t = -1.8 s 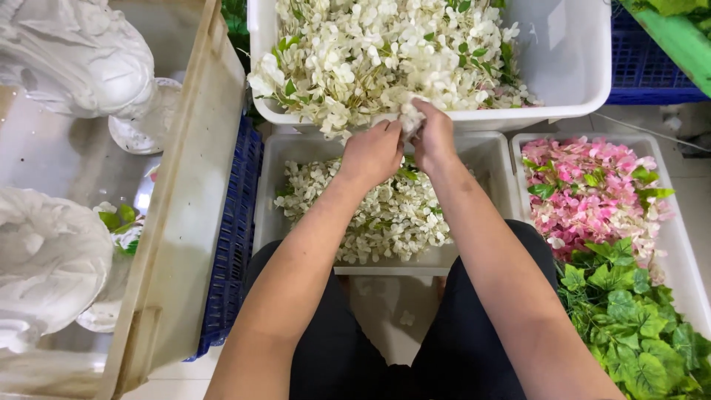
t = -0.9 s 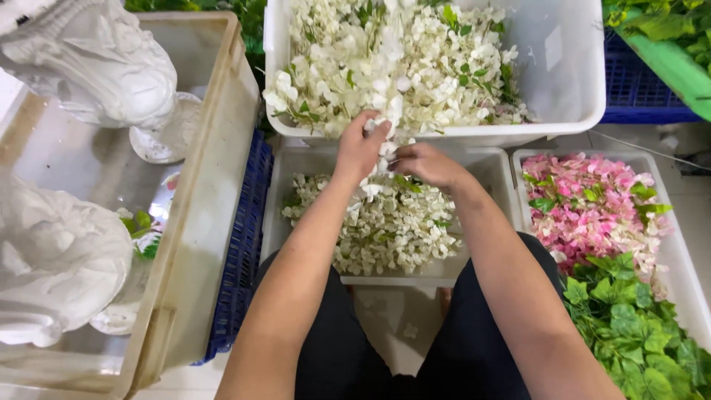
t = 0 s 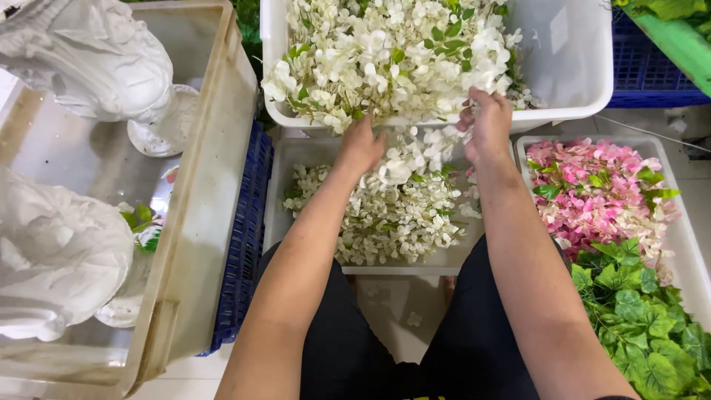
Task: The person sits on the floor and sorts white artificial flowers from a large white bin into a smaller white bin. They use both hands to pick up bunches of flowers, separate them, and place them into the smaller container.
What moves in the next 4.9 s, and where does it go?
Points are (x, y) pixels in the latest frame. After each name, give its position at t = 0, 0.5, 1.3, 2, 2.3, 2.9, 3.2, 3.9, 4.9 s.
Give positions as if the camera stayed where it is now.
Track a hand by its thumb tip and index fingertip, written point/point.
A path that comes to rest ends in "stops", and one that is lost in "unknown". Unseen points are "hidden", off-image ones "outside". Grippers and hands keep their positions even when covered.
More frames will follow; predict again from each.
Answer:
white artificial flower branch with green leaves: (433, 128) (407, 104) (404, 94) (403, 90) (417, 80) (414, 89) (413, 92) (404, 99) (407, 87)
left hand: (389, 143)/(377, 129) (383, 120)/(382, 120) (372, 122)/(381, 107) (397, 125)/(414, 118) (422, 132)/(436, 127) (411, 148)/(404, 146) (393, 147)/(388, 108) (341, 114)/(333, 101) (422, 134)/(414, 125)
right hand: (477, 90)/(481, 97) (431, 133)/(477, 107) (415, 127)/(422, 122) (431, 108)/(428, 107) (441, 98)/(437, 90) (418, 134)/(412, 119) (417, 149)/(404, 135) (453, 125)/(450, 125) (434, 125)/(423, 134)

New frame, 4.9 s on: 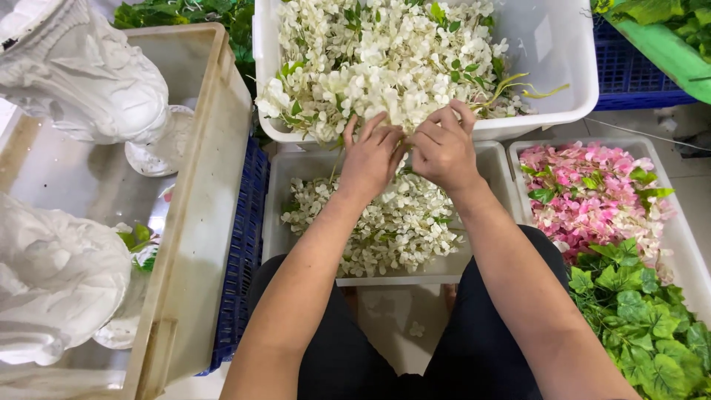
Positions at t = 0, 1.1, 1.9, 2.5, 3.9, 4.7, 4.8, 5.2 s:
white artificial flower branch with green leaves: (394, 100) (398, 105) (408, 109) (405, 117) (414, 119) (402, 135) (403, 129) (410, 129)
left hand: (411, 145)/(404, 136) (372, 152)/(372, 121) (423, 156)/(419, 145) (390, 157)/(390, 132) (344, 114)/(342, 108) (336, 110)/(342, 127) (334, 106)/(346, 122) (382, 171)/(366, 185)
right hand: (422, 136)/(412, 145) (493, 102)/(477, 118) (474, 92)/(462, 94) (450, 120)/(437, 123) (525, 88)/(509, 90) (494, 90)/(479, 89) (500, 91)/(485, 89) (467, 102)/(450, 104)

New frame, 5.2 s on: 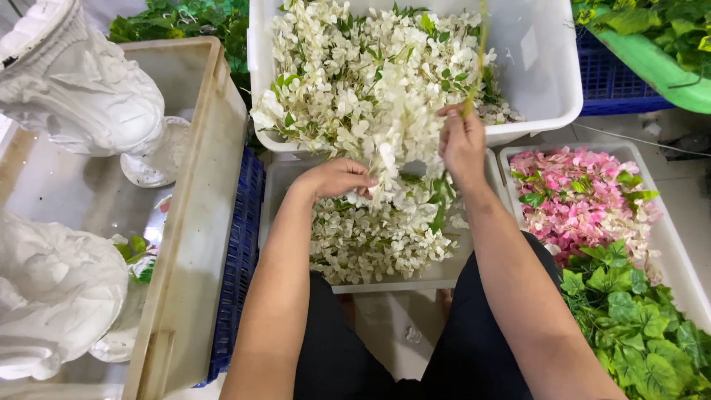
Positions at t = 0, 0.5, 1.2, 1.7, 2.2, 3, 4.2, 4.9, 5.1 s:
white artificial flower branch with green leaves: (402, 139) (395, 141) (400, 146) (410, 134) (396, 146) (365, 131) (375, 120) (397, 119) (401, 114)
left hand: (376, 179)/(361, 193) (362, 171)/(342, 150) (367, 170)/(380, 140) (395, 171)/(401, 127) (423, 165)/(417, 156) (310, 115)/(313, 109) (397, 142)/(403, 134) (410, 164)/(407, 130) (412, 172)/(414, 126)
right hand: (456, 112)/(441, 114) (425, 127)/(413, 134) (438, 120)/(428, 127) (443, 118)/(433, 123) (426, 113)/(406, 116) (374, 168)/(380, 183) (389, 143)/(390, 121) (449, 114)/(433, 121) (451, 112)/(438, 120)

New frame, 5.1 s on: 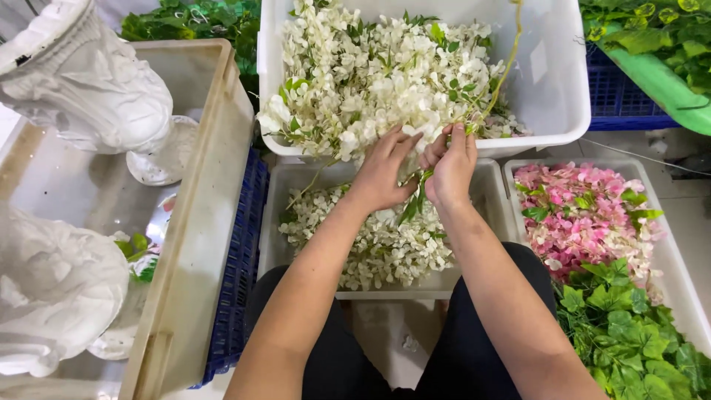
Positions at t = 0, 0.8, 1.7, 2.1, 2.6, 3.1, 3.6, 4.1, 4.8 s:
white artificial flower branch with green leaves: (409, 124) (415, 144) (419, 132) (421, 130) (404, 128) (407, 125) (413, 122) (437, 123) (431, 130)
left hand: (418, 184)/(422, 137) (397, 196)/(392, 166) (412, 158)/(415, 150) (436, 189)/(411, 150) (418, 200)/(412, 209) (398, 143)/(414, 154) (386, 136)/(397, 127) (405, 189)/(415, 162) (372, 163)/(376, 151)
right hand: (460, 125)/(446, 132) (497, 110)/(480, 118) (407, 147)/(415, 155) (448, 123)/(439, 127) (434, 123)/(431, 130) (394, 179)/(399, 158) (406, 150)/(397, 157) (430, 140)/(418, 147) (439, 134)/(424, 140)

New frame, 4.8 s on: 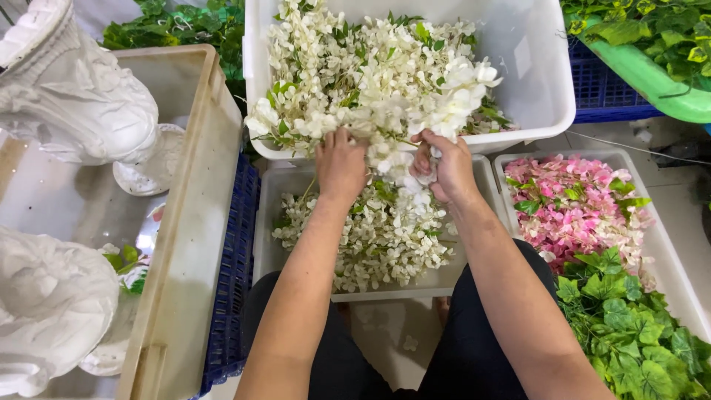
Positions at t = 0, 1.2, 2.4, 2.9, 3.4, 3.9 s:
white artificial flower branch with green leaves: (420, 128) (425, 138) (443, 147) (444, 149) (437, 142) (437, 153)
left hand: (363, 163)/(366, 151) (380, 166)/(371, 153) (342, 164)/(334, 117) (424, 181)/(405, 208) (410, 176)/(409, 169) (372, 199)/(377, 177)
right hand: (428, 131)/(413, 138) (419, 152)/(416, 152) (477, 124)/(473, 145) (458, 132)/(436, 126) (415, 137)/(411, 138) (447, 135)/(437, 141)

